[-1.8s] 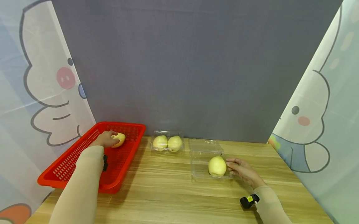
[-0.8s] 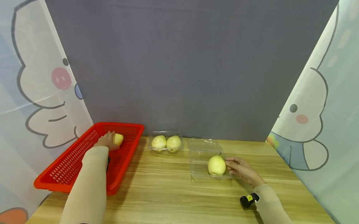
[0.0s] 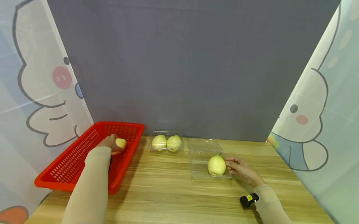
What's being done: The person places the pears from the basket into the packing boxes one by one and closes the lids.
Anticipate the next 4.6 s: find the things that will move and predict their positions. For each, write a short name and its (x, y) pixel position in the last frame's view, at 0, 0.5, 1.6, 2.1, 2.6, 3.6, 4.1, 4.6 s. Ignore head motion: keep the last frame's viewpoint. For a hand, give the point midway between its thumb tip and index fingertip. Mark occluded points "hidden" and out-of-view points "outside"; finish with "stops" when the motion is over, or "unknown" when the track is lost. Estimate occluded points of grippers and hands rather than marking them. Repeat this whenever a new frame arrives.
yellow pear: (118, 146) (118, 151) (117, 151) (118, 146) (120, 142) (131, 138) (139, 139) (150, 141)
left hand: (115, 147) (115, 150) (115, 149) (117, 147) (118, 142) (130, 137) (138, 137) (149, 140)

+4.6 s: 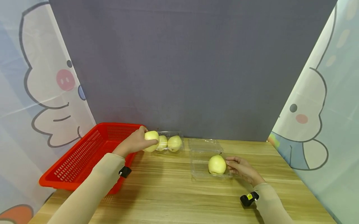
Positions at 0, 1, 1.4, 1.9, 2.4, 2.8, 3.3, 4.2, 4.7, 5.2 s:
yellow pear: (150, 141) (174, 149) (180, 152) (190, 154) (196, 156) (199, 157) (201, 159) (202, 163) stops
left hand: (150, 140) (174, 148) (182, 151) (192, 153) (198, 154) (201, 155) (203, 158) (205, 163) stops

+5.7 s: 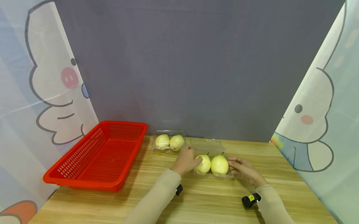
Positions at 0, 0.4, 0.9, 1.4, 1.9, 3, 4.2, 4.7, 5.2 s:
left hand: (200, 157) (197, 156) (193, 158) stops
right hand: (230, 163) (230, 163) (230, 164) (230, 164) (231, 163) (225, 152) (226, 148) stops

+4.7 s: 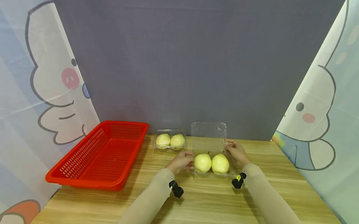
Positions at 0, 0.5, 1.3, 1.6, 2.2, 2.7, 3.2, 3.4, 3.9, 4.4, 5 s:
right hand: (227, 145) (227, 145) (228, 147) (228, 150) (231, 148) (232, 150) (230, 152) stops

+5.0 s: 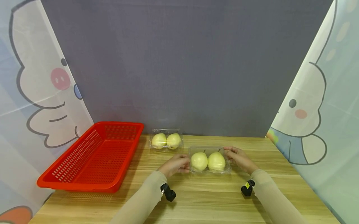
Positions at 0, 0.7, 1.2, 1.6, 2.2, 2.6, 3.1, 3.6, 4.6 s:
left hand: (189, 161) (190, 161) (190, 161) (190, 161) (190, 165) (192, 170) stops
right hand: (227, 152) (230, 160) (233, 173) (231, 176) stops

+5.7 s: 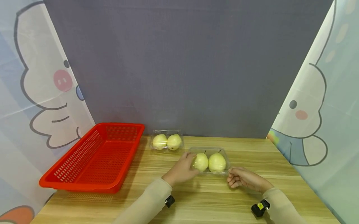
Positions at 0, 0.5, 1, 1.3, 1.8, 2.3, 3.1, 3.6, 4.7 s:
yellow pear: (200, 162) (200, 162) (200, 162) (200, 162) (200, 162) (200, 161) (199, 154) (199, 151) (198, 144)
clear plastic clamshell box: (209, 161) (209, 161) (209, 161) (210, 162) (209, 161) (208, 160) (207, 153) (206, 150) (204, 143)
yellow pear: (217, 163) (217, 163) (217, 163) (217, 163) (217, 163) (217, 162) (215, 154) (214, 151) (212, 145)
right hand: (231, 178) (230, 178) (233, 163) (225, 166) (222, 171) (221, 168) (219, 159) (218, 156) (217, 148)

